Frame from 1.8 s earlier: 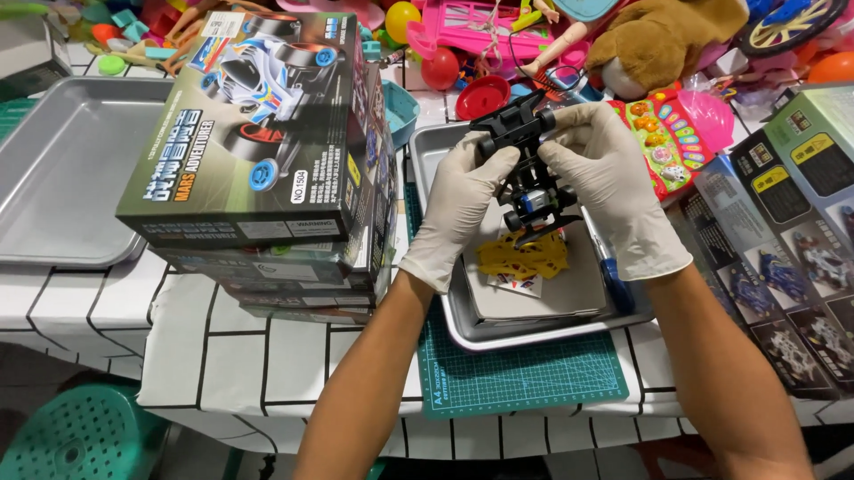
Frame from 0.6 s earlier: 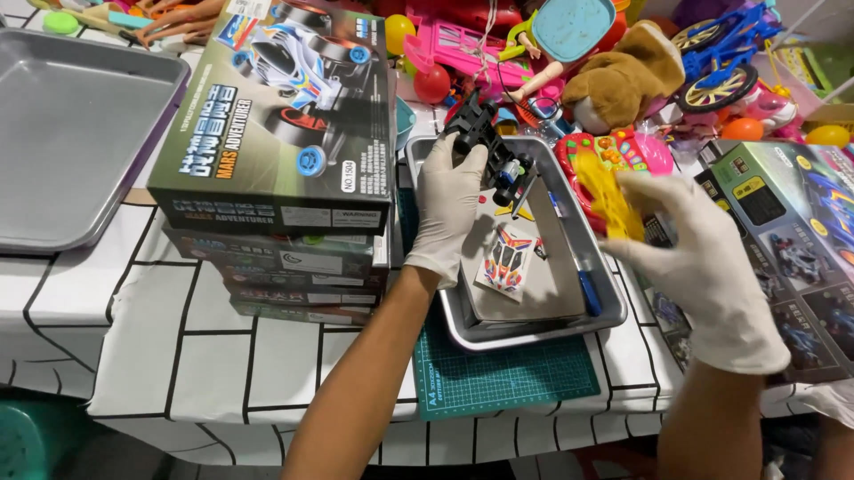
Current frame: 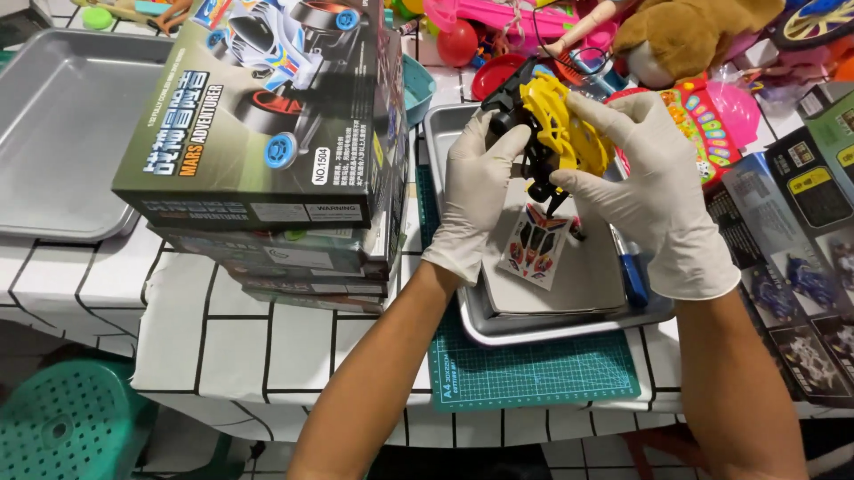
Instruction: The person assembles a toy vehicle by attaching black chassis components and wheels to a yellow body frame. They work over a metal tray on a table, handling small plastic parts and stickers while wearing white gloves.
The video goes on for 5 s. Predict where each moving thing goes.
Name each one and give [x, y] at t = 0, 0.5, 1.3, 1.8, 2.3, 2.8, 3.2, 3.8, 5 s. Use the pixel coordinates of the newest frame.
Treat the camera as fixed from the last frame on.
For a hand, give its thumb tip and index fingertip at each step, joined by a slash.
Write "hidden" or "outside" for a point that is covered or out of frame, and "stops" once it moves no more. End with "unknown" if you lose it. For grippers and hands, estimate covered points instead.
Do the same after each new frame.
black toy car chassis: [531, 140] [528, 135] [517, 141] [489, 119] [481, 115] [477, 112] [486, 118] [489, 123] [490, 127]
yellow car body shell: [563, 127] [548, 127] [526, 123] [495, 109] [483, 104] [478, 103] [487, 105] [493, 110] [493, 113]
small black body clip: [576, 231] [576, 231] [576, 231] [576, 231] [569, 226] [562, 221] [580, 175] [542, 151] [547, 150]
left hand: [525, 128]/[521, 103] [529, 122]/[528, 97] [527, 110]/[498, 95] [518, 116]/[491, 102] [508, 117]/[477, 98] [508, 116]/[479, 100] [512, 111]/[480, 93] [519, 114]/[480, 99] [517, 118]/[494, 110]
right hand: [557, 178]/[574, 96] [537, 184]/[558, 100] [548, 161]/[558, 106] [575, 174]/[578, 161] [575, 234]/[584, 224] [568, 232]/[575, 226] [584, 197]/[579, 173] [542, 155]/[548, 144] [546, 149]/[554, 149]

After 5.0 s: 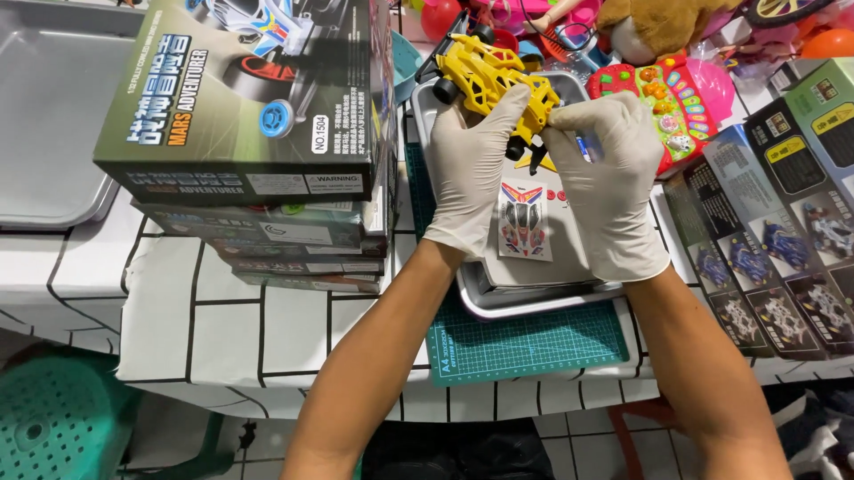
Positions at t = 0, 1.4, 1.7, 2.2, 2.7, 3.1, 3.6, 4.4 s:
black toy car chassis: [491, 100] [493, 101] [497, 96] [492, 99] [498, 99] [472, 96] [470, 89] [482, 88]
yellow car body shell: [496, 84] [498, 86] [503, 83] [498, 87] [505, 87] [476, 82] [476, 78] [487, 77]
yellow rear wing: [544, 161] [544, 161] [544, 161] [544, 161] [544, 161] [544, 161] [533, 159] [568, 111]
small black body clip: [548, 123] [553, 127] [564, 126] [567, 131] [568, 137] hidden hidden hidden
left hand: [521, 89]/[494, 83] [523, 92]/[497, 78] [528, 94]/[498, 87] [532, 91]/[483, 74] [530, 95]/[480, 78] [500, 85]/[481, 83] [501, 89]/[461, 65] [515, 87]/[471, 62]
right hand: [547, 122]/[557, 121] [545, 128]/[565, 111] [544, 129]/[570, 113] [547, 128]/[567, 117] [545, 135]/[566, 124] [577, 121]/[585, 108] [540, 176]/[534, 154] [563, 129]/[564, 112]

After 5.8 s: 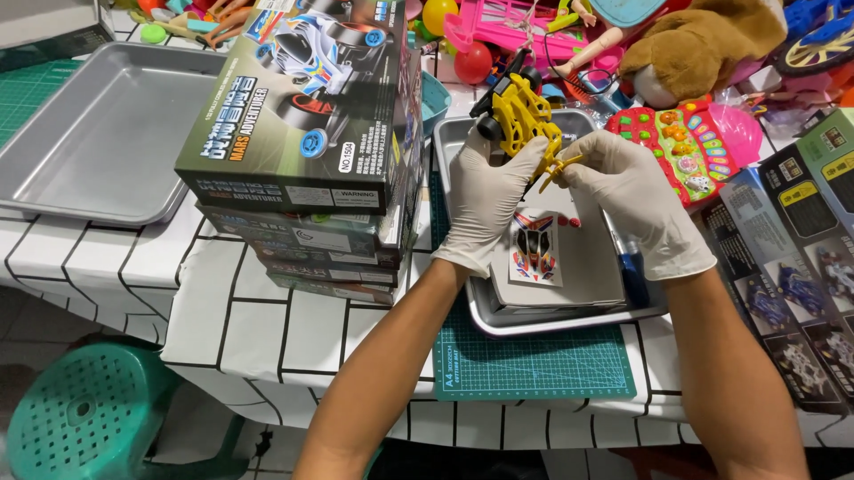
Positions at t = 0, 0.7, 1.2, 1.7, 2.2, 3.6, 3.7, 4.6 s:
yellow rear wing: [559, 168] [562, 162] [573, 161] [566, 161] [568, 158] [577, 159] stops
left hand: [541, 135]/[506, 104] [548, 140]/[512, 106] [538, 134]/[515, 110] [551, 141]/[520, 109] [553, 145]/[515, 110] [554, 132]/[511, 103] [557, 135]/[510, 104] [556, 146]/[515, 119]
right hand: [560, 176]/[557, 159] [559, 167]/[568, 148] [578, 160]/[585, 155] [575, 154]/[583, 141] [579, 149]/[583, 138] [559, 154]/[579, 127] [559, 152]/[580, 127] [565, 157]/[579, 133]

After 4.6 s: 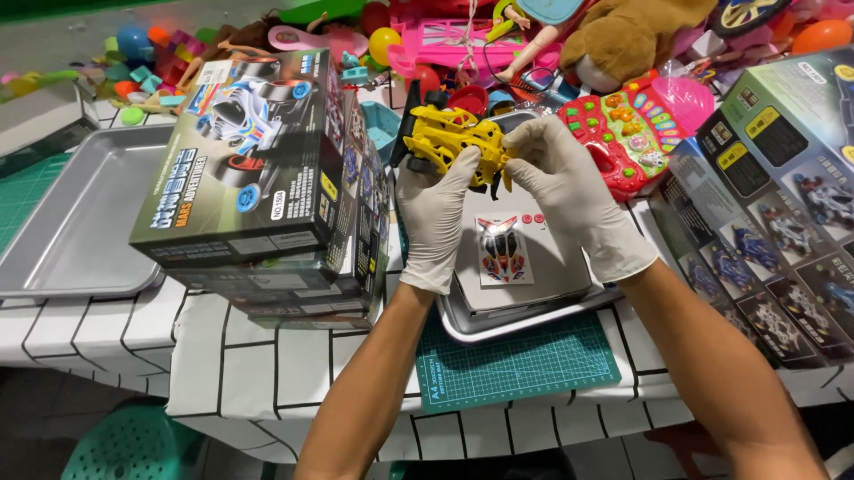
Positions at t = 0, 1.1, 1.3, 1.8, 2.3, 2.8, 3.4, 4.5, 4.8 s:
black toy car chassis: [450, 151] [455, 150] [461, 152] [425, 143] [423, 152] [473, 169] [496, 186] [476, 180] [483, 183]
yellow car body shell: [456, 141] [460, 140] [467, 141] [428, 133] [426, 142] [473, 155] [499, 179] [478, 171] [485, 173]
yellow rear wing: [506, 167] [514, 157] [518, 157] [473, 156] [465, 177] [494, 208] [504, 234] [498, 217] [505, 221]
red guide roller: hidden hidden hidden hidden hidden [506, 141] [525, 130] [484, 114] [491, 117]
left hand: [493, 152]/[454, 133] [489, 144]/[449, 126] [494, 145]/[454, 127] [446, 133]/[413, 121] [445, 136]/[425, 124] [494, 158]/[480, 145] [518, 185]/[508, 171] [476, 148]/[470, 143] [491, 154]/[480, 146]
right hand: [500, 162]/[508, 137] [510, 145]/[507, 111] [511, 143]/[509, 112] [511, 172]/[505, 149] [446, 184]/[449, 176] [520, 149]/[511, 140] [523, 131]/[513, 114] [516, 172]/[507, 168] [528, 164]/[519, 138]

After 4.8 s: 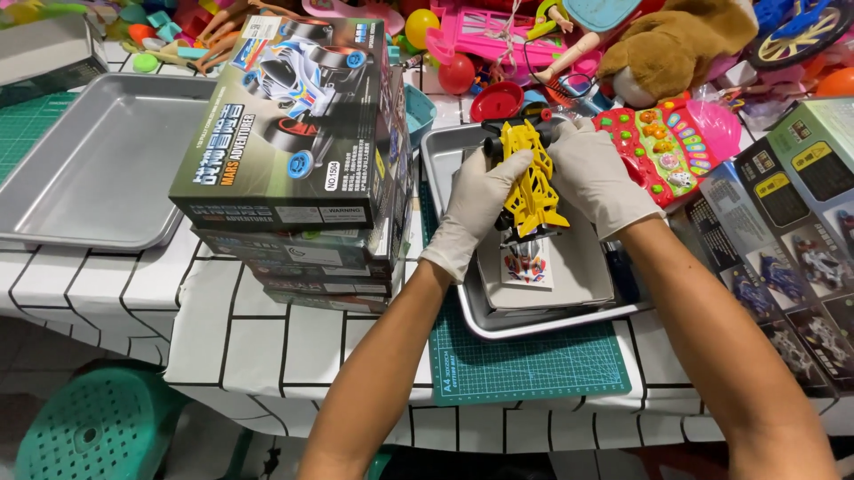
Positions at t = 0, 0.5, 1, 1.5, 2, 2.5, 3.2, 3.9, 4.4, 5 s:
black toy car chassis: [524, 180] [502, 169] [491, 162] [485, 158] [491, 146] [485, 146] [484, 139] [492, 136] [490, 136] [490, 145]
yellow car body shell: [528, 171] [507, 158] [496, 150] [491, 147] [495, 134] [484, 133] [484, 126] [491, 124] [490, 124] [492, 132]
yellow rear wing: [542, 221] [537, 191] [529, 178] [525, 171] [535, 163] [527, 151] [531, 136] [539, 139] [537, 136] [531, 156]
red guide roller: hidden [563, 170] [546, 182] [546, 174] [557, 163] [548, 146] [548, 131] [553, 135] [551, 131] [547, 161]
red guide roller: [554, 223] [554, 223] [554, 223] [554, 223] [554, 223] [554, 223] [569, 182] [528, 188] [528, 186] [516, 202]
left hand: [540, 152]/[525, 143] [502, 142]/[488, 142] [489, 135]/[474, 134] [476, 129]/[470, 132] [509, 139]/[504, 133] [497, 133]/[489, 129] [497, 133]/[498, 132] [509, 135]/[488, 123] [503, 130]/[487, 123] [496, 134]/[493, 126]
right hand: [558, 167]/[553, 140] [567, 179]/[563, 156] [549, 189]/[546, 175] [558, 169]/[543, 157] [559, 169]/[554, 148] [567, 181]/[558, 172] [582, 185]/[568, 185] [523, 192]/[525, 176] [529, 184]/[526, 168] [564, 229]/[561, 223]

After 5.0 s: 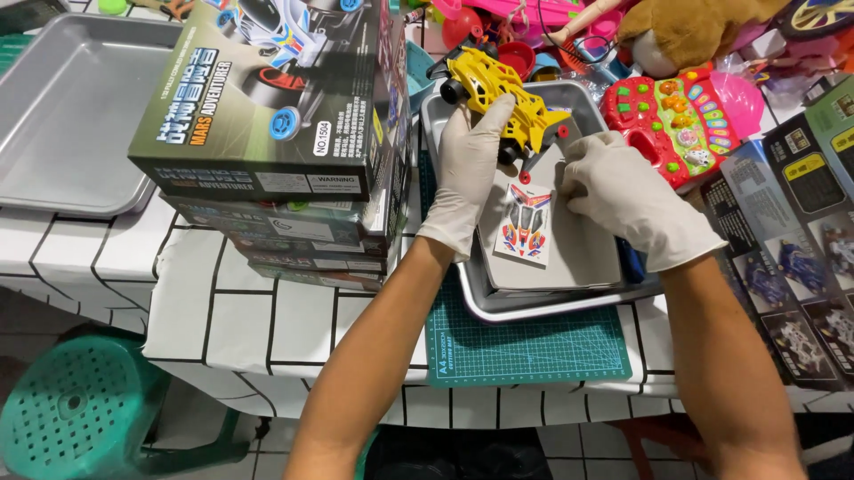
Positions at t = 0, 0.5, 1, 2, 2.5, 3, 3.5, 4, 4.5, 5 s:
black toy car chassis: [499, 112] [531, 131] [572, 215] [567, 222] [569, 220] [556, 161] [547, 149] [543, 175] [537, 203] [544, 243]
yellow car body shell: [502, 97] [533, 118] [581, 204] [578, 211] [579, 209] [562, 142] [550, 133] [546, 160] [537, 178] [548, 232]
yellow rear wing: [544, 125] [559, 153] [561, 243] [558, 249] [559, 246] [562, 192] [563, 174] [551, 197] [553, 220] [555, 244]
red guide roller: hidden hidden [632, 180] [631, 194] [630, 191] [598, 97] [569, 83] [569, 123] [561, 150] hidden
red guide roller: [562, 132] [589, 176] [566, 291] [558, 295] [559, 294] [585, 227] [588, 202] [576, 230] [578, 248] hidden
red guide roller: [524, 177] [523, 198] [507, 245] [503, 247] [504, 248] [512, 217] [523, 208] [515, 232] hidden hidden
red guide roller: [567, 195] [608, 123] [592, 132] [585, 144] [583, 143] [530, 81] [506, 84] [508, 117] [497, 155] [492, 182]
left hand: [507, 99]/[503, 91] [536, 118]/[521, 100] [588, 196]/[590, 193] [585, 205]/[596, 196] [587, 202]/[593, 193] [558, 143]/[565, 133] [548, 141]/[553, 137] [575, 161]/[512, 156] [589, 198]/[502, 177] [592, 226]/[549, 206]
right hand: [571, 207]/[568, 201] [612, 134]/[611, 123] [595, 130]/[595, 120] [597, 138]/[579, 135] [588, 141]/[576, 132] [640, 89]/[632, 69] [569, 140]/[570, 99] [551, 179]/[561, 131] [550, 195]/[561, 168] [551, 201]/[561, 189]

